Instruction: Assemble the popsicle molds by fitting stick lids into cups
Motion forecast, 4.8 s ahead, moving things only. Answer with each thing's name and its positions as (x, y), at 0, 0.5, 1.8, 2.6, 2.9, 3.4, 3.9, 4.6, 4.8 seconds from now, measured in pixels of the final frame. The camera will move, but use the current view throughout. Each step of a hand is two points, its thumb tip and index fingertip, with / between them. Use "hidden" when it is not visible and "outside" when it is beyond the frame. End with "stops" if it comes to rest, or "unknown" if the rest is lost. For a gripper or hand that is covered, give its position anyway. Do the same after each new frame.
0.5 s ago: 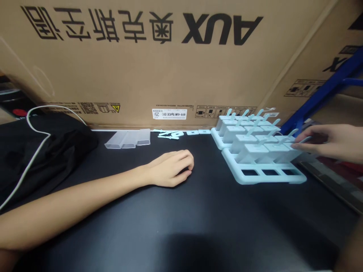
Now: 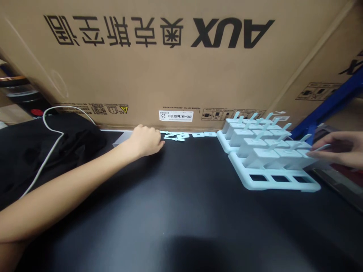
clear popsicle cup: (164, 147) (179, 156) (189, 165) (185, 164) (181, 161) (182, 165) (182, 151) (186, 155) (186, 156)
light blue slotted lid: (210, 134) (210, 134) (208, 151) (190, 164) (186, 160) (187, 164) (188, 149) (194, 151) (193, 152)
light blue popsicle stick: hidden hidden (181, 139) (181, 139) (181, 139) (185, 144) (205, 134) (210, 146) (202, 149)
left hand: (165, 141)/(156, 139) (177, 163)/(179, 159) (184, 170)/(193, 159) (196, 182)/(196, 152) (191, 166)/(191, 158) (192, 173)/(193, 160) (192, 163)/(191, 142) (191, 162)/(192, 154) (191, 163)/(191, 154)

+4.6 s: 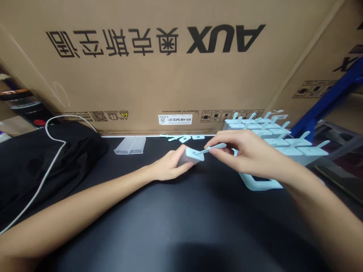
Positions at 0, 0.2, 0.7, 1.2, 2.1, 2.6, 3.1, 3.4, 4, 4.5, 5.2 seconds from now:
clear popsicle cup: (187, 158) (187, 159) (206, 165) (228, 167) (266, 171) (270, 170) stops
light blue slotted lid: (195, 154) (193, 154) (215, 158) (238, 160) (275, 163) (278, 163) stops
light blue popsicle stick: (210, 149) (202, 152) (225, 154) (248, 155) (284, 157) stops
clear popsicle cup: (137, 145) (137, 145) (137, 145) (137, 145) (137, 145) (138, 145) (168, 151) (186, 170) (181, 175) (177, 156) (177, 165)
light blue slotted lid: (198, 137) (198, 137) (198, 137) (198, 137) (198, 137) (198, 137) (198, 137) (199, 148) (202, 155) (184, 159) (182, 164)
left hand: (193, 165)/(193, 157) (193, 166)/(192, 157) (197, 174)/(196, 169) (196, 174)/(195, 176) (195, 174)/(194, 177) (143, 144)/(131, 139) (171, 152)/(169, 148) (190, 173)/(180, 170) (188, 195)/(184, 173) (184, 175)/(181, 149) (186, 171)/(187, 160)
right hand: (211, 151)/(207, 153) (203, 156)/(198, 157) (214, 165)/(210, 160) unknown

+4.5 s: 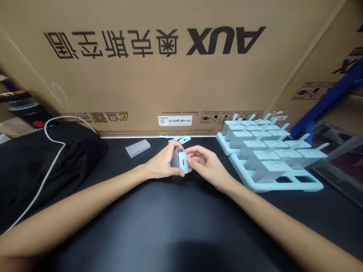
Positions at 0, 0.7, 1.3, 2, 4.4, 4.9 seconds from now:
clear popsicle cup: (177, 158) (177, 167) (176, 163) (175, 165) hidden hidden
left hand: (184, 178)/(181, 150) (186, 173)/(187, 162) (186, 179)/(187, 158) (177, 173)/(191, 164) (186, 160)/(185, 151) (186, 160)/(184, 151)
right hand: (185, 159)/(184, 154) (190, 146)/(183, 142) (177, 138)/(173, 138) (182, 145)/(180, 143) unknown

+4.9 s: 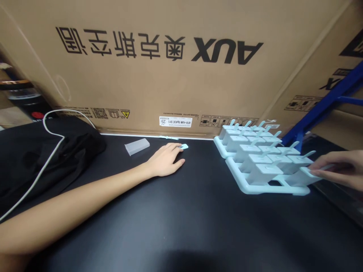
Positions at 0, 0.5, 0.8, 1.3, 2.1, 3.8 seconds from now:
clear popsicle cup: (137, 146) (137, 147) (151, 149) (180, 153) (181, 161) (184, 161)
light blue slotted lid: (184, 147) (184, 147) (179, 147) (205, 151) (187, 158) (191, 156)
light blue popsicle stick: (170, 138) (170, 138) (170, 138) (170, 138) (170, 138) (204, 134)
left hand: (184, 160)/(183, 151) (151, 147)/(147, 138) (162, 147)/(161, 144) (178, 162)/(171, 149) (185, 172)/(186, 157) (188, 167)/(184, 156)

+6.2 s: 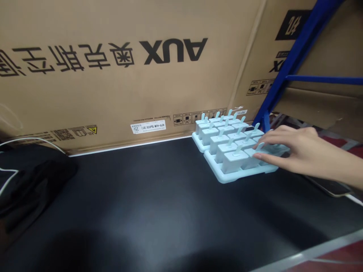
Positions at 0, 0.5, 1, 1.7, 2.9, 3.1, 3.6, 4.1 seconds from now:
clear popsicle cup: hidden (272, 156) (272, 156) (279, 152) (174, 161) (174, 161) (175, 160) (171, 162)
light blue slotted lid: hidden (277, 149) (277, 149) (286, 144) (168, 160) (167, 159) (160, 156) (153, 150)
light blue popsicle stick: hidden (282, 143) (282, 143) (293, 137) (152, 146) (152, 146) (147, 145) (147, 145)

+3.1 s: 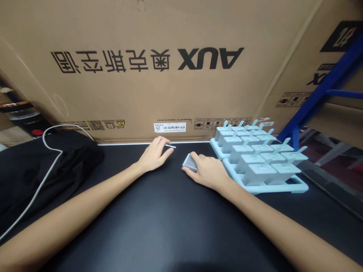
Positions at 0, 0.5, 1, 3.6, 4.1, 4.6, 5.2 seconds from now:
clear popsicle cup: (292, 161) (292, 161) (292, 161) (285, 156) (296, 155) (251, 179) (192, 159)
light blue slotted lid: (296, 156) (296, 156) (296, 156) (294, 152) (309, 149) (250, 159) (186, 155)
light blue popsicle stick: (302, 150) (302, 150) (302, 150) (304, 152) (323, 150) (255, 170) (160, 139)
clear popsicle cup: (191, 163) (192, 163) (188, 165) (131, 144) stops
light blue slotted lid: (186, 160) (179, 156) (172, 151) (170, 147) stops
left hand: (173, 149)/(172, 145) (178, 160)/(177, 161) (168, 151)/(170, 151) (172, 144)/(171, 145) (171, 145)/(171, 145) (174, 154)/(177, 148) (162, 138)/(161, 143)
right hand: (185, 167)/(193, 158) (187, 167)/(192, 155) (190, 169)/(185, 154) (279, 160)/(290, 163) (287, 159)/(297, 157) (241, 192)/(238, 178) (187, 167)/(191, 158)

